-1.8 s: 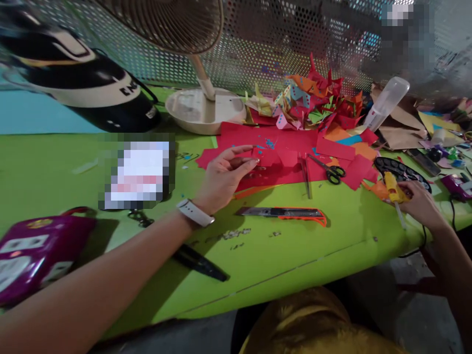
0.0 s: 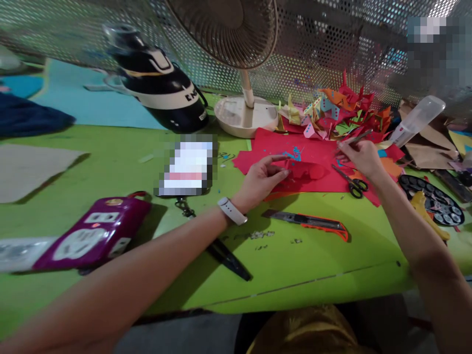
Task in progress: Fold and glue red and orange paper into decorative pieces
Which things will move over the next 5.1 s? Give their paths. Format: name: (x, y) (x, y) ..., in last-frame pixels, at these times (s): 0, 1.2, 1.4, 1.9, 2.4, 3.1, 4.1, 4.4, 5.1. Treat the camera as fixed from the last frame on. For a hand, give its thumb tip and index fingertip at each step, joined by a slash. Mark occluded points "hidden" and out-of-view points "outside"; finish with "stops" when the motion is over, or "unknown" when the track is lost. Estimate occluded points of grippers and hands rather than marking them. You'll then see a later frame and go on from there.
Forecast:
metal tweezers: (350, 144) (321, 149) (322, 150) (320, 150) (321, 152) (334, 139) (326, 170) stops
right hand: (337, 143)/(337, 153) (307, 148)/(306, 148) (309, 149)/(307, 147) (308, 149)/(308, 150) (307, 150)/(307, 152) (316, 135)/(314, 138) (309, 167)/(307, 169) (312, 166)/(309, 168) (311, 168)/(308, 172)

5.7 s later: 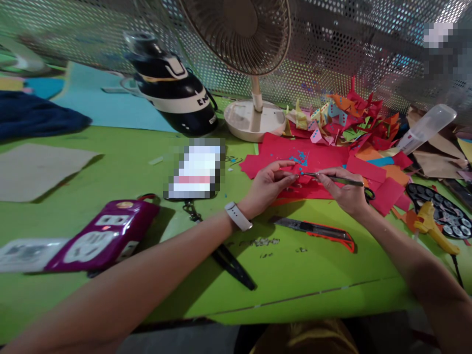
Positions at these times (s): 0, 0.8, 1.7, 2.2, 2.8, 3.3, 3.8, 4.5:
yellow hot glue gun: (426, 218) (426, 218) (426, 218) (426, 218) (426, 218) (426, 218) (426, 221) (430, 192)
metal tweezers: (334, 179) (335, 178) (337, 177) (338, 177) (347, 209) (356, 222) stops
right hand: (318, 175)/(315, 179) (320, 174)/(317, 177) (321, 174)/(318, 175) (322, 175)/(318, 175) (340, 210)/(328, 206) (412, 222)/(402, 205) (427, 233)/(430, 214) (409, 193)/(405, 187)

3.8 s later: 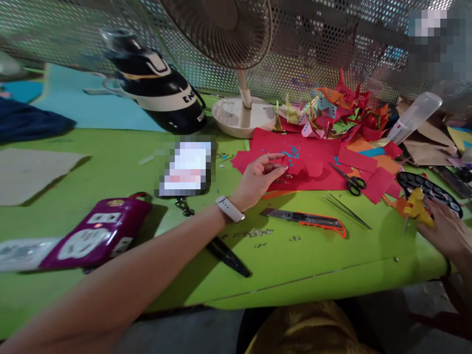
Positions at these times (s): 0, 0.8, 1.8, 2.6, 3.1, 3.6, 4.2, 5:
yellow hot glue gun: (416, 206) (414, 176) (320, 174) (320, 174) (328, 179) (382, 195) (420, 206) hidden
metal tweezers: (348, 210) (348, 210) (348, 210) (348, 210) (348, 210) (348, 210) (348, 210) (361, 191)
right hand: (418, 218)/(420, 200) (396, 179)/(393, 174) (312, 189)/(313, 187) (312, 186)/(312, 186) (327, 187)/(330, 183) unknown

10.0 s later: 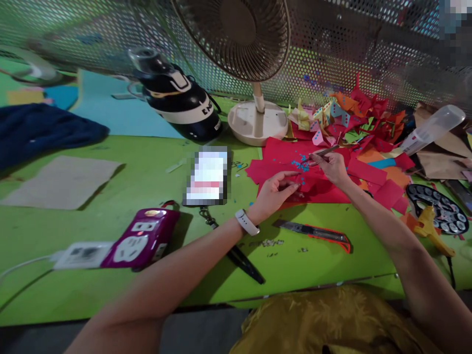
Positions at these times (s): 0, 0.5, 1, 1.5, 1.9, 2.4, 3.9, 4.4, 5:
metal tweezers: (323, 153) (320, 154) (320, 152) (319, 154) (321, 153) (324, 151) (336, 173) (336, 174) (333, 177)
right hand: (310, 154)/(308, 158) (308, 155)/(308, 160) (309, 153)/(308, 156) (308, 154)/(307, 158) (309, 153)/(308, 157) (311, 152)/(311, 157) (324, 170)/(322, 175) stops

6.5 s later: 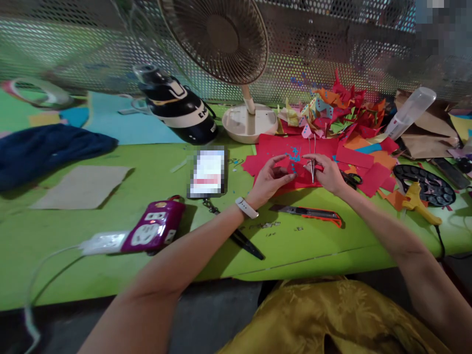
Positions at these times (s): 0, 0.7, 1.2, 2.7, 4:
metal tweezers: (313, 169) (315, 170) (314, 169) (311, 165) (330, 190)
small folded red paper piece: (291, 166) (283, 164) (297, 172) stops
left hand: (294, 176)/(288, 157) (277, 159)/(278, 155) (297, 175)/(291, 180) (296, 176)/(296, 174) (298, 175)/(289, 169)
right hand: (307, 166)/(300, 159) (306, 165)/(303, 158) (305, 165)/(301, 159) (306, 167)/(300, 163) (337, 191)/(324, 185)

